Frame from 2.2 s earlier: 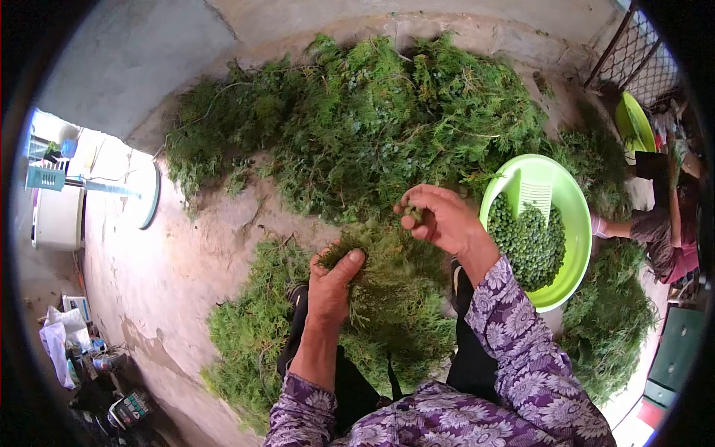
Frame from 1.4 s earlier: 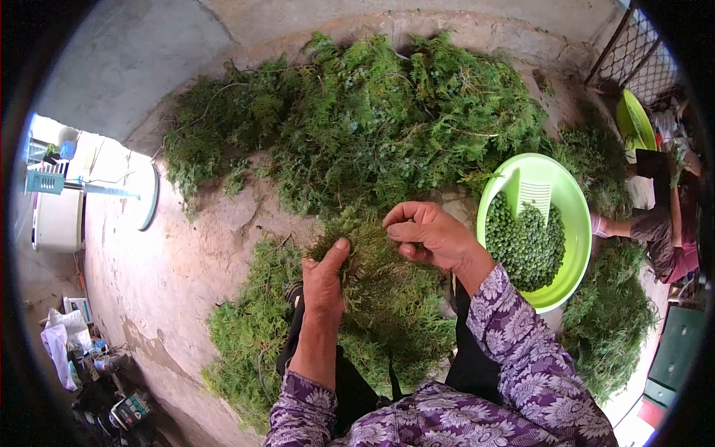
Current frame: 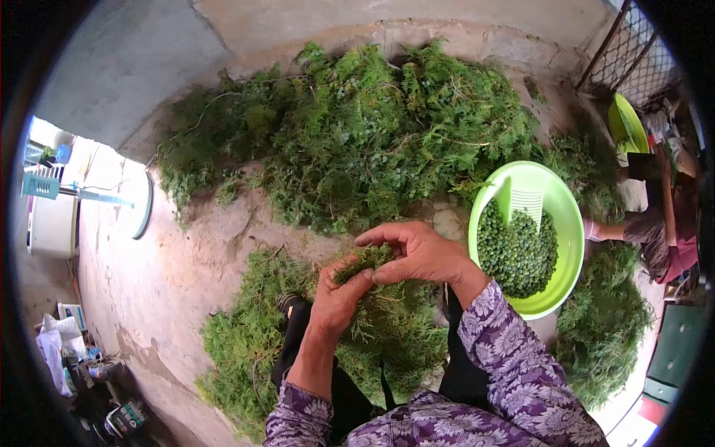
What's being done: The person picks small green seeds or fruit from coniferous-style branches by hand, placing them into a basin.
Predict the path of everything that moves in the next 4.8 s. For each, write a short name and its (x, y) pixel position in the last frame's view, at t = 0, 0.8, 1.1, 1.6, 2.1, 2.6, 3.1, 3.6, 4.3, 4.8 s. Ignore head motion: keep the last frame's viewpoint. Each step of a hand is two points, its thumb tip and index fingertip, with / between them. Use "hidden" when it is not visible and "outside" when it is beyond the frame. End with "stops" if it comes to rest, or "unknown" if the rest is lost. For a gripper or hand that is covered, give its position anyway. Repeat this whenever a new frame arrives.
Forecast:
green conifer branch: (380, 296) (384, 314) (373, 294) (343, 280) (340, 277) (337, 257) (351, 227) (365, 226) (350, 219) (357, 221)
left hand: (371, 270)/(366, 258) (362, 326)/(373, 297) (323, 256)/(338, 263) (264, 252)/(274, 258) (255, 260)/(267, 252) (256, 249)/(281, 251) (237, 255)/(279, 224) (408, 331)/(425, 294) (375, 266)/(371, 243) (359, 246)/(340, 232)
right hand: (377, 276)/(362, 243) (391, 278)/(385, 279) (459, 193)/(458, 196) (446, 208)/(442, 204) (348, 263)/(349, 269) (353, 259)/(356, 262) (372, 261)/(369, 234) (388, 254)/(385, 230) (368, 245)/(374, 245) (368, 247)/(371, 248)

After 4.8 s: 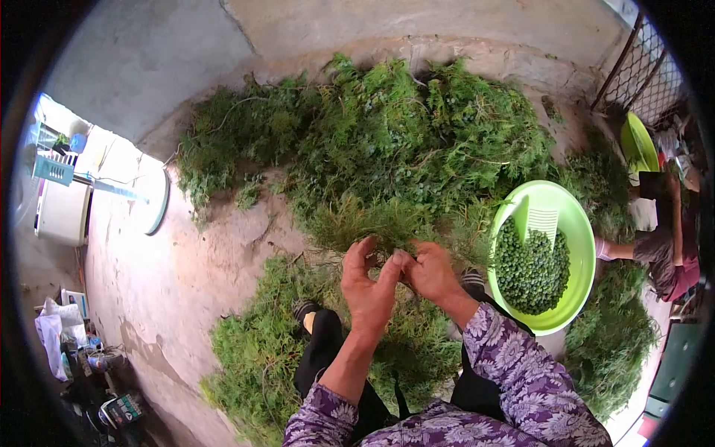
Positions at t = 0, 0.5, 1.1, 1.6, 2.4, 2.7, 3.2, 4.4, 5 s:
green conifer branch: (391, 232) (391, 235) (380, 260) (383, 273) stops
left hand: (394, 257)/(374, 243) (376, 255)/(378, 254) (371, 259)/(378, 258) (371, 259)/(370, 253) (382, 278)/(377, 262) (382, 267)/(380, 255) (361, 276)/(378, 262) (377, 281)/(378, 268) (374, 269)/(379, 263)
right hand: (399, 259)/(401, 259) (387, 280)/(386, 272) (412, 241)/(403, 225) (406, 256)/(405, 240) (401, 262)/(394, 256) (398, 266)/(396, 247) (424, 240)/(410, 242) (429, 220)/(428, 225) (400, 261)/(397, 263)

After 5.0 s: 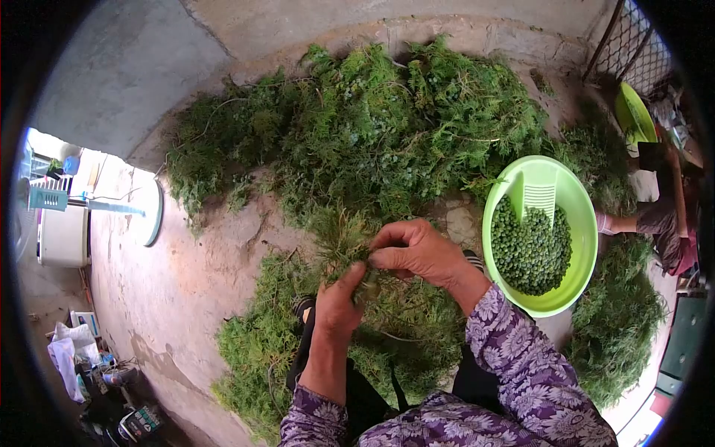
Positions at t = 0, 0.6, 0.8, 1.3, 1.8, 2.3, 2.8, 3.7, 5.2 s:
green conifer branch: (360, 268) (364, 270) (368, 269) (369, 267) (366, 270) (361, 273) (324, 283) (285, 290) (339, 261)
left hand: (353, 264)/(359, 257) (345, 274)/(361, 264) (381, 289)/(377, 267) (383, 284)/(387, 273) (355, 258)/(355, 257) (357, 268)/(358, 262) (273, 278)/(286, 283) (228, 270)/(236, 273) (286, 243)/(273, 230)
right hand: (374, 255)/(374, 257) (392, 237)/(387, 234) (383, 253)/(376, 239) (380, 263)/(376, 255) (377, 270)/(386, 257) (378, 275)/(384, 279) (407, 228)/(405, 227) (401, 260)/(394, 233) (375, 275)/(375, 263)

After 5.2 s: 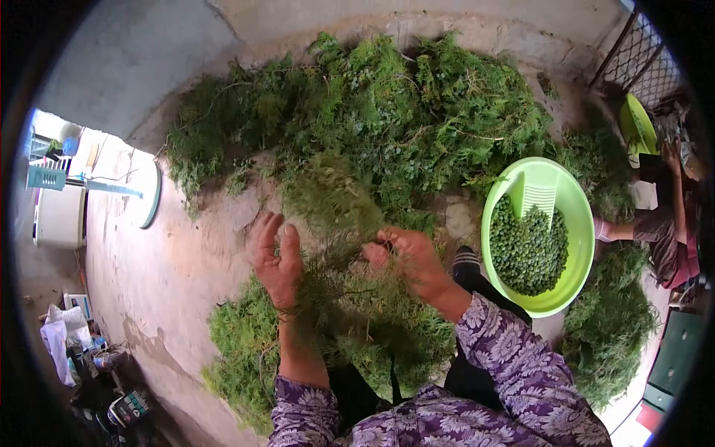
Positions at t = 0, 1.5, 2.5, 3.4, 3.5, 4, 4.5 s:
green conifer branch: (341, 246) (345, 237) (365, 234) (341, 242) (343, 238) (346, 242) (339, 252)
left hand: (288, 226)/(274, 212) (345, 241)/(349, 232) (382, 247)/(383, 234) (359, 248)/(361, 231) (358, 249)/(362, 232) (362, 250)/(365, 236) (348, 251)/(345, 236)
right hand: (376, 261)/(377, 250) (371, 262)/(371, 244) (389, 237)/(386, 224) (412, 211)/(406, 196) (394, 226)/(385, 211) (387, 236)/(385, 227) (377, 234)/(369, 233)

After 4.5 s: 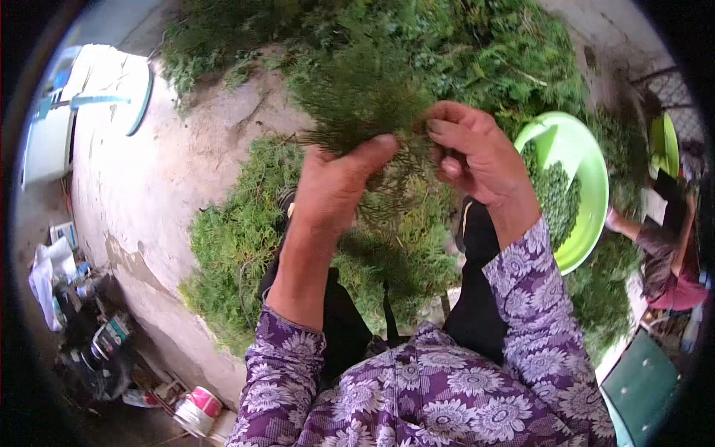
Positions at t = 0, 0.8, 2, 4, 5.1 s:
green conifer branch: (374, 140) (355, 145) (393, 133) hidden hidden
left hand: (390, 140)/(386, 120) (337, 129)/(340, 124) (357, 114)/(372, 121) (327, 150)/(316, 144) (230, 129)/(252, 123)
right hand: (434, 125)/(420, 122) (558, 100)/(541, 95) (425, 178)/(417, 138) (574, 195)/(579, 177) (382, 134)/(389, 125)

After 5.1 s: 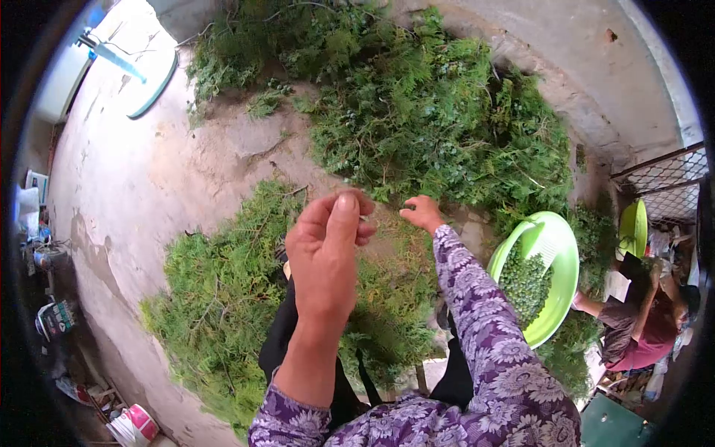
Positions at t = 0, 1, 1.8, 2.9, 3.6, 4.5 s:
conifer sprig with green cones: hidden (418, 187) (489, 238) (441, 188) (466, 225) (457, 215)
left hand: (346, 196)/(360, 195) (390, 207)/(399, 205) (469, 224)/(468, 222) (395, 182)/(385, 177) (445, 203)/(429, 201) (442, 196)/(433, 196)
right hand: (401, 213)/(406, 204) (454, 189)/(453, 201) (554, 217)/(542, 200) (570, 215)/(565, 212) (544, 208)/(533, 202) (488, 249)/(496, 233)

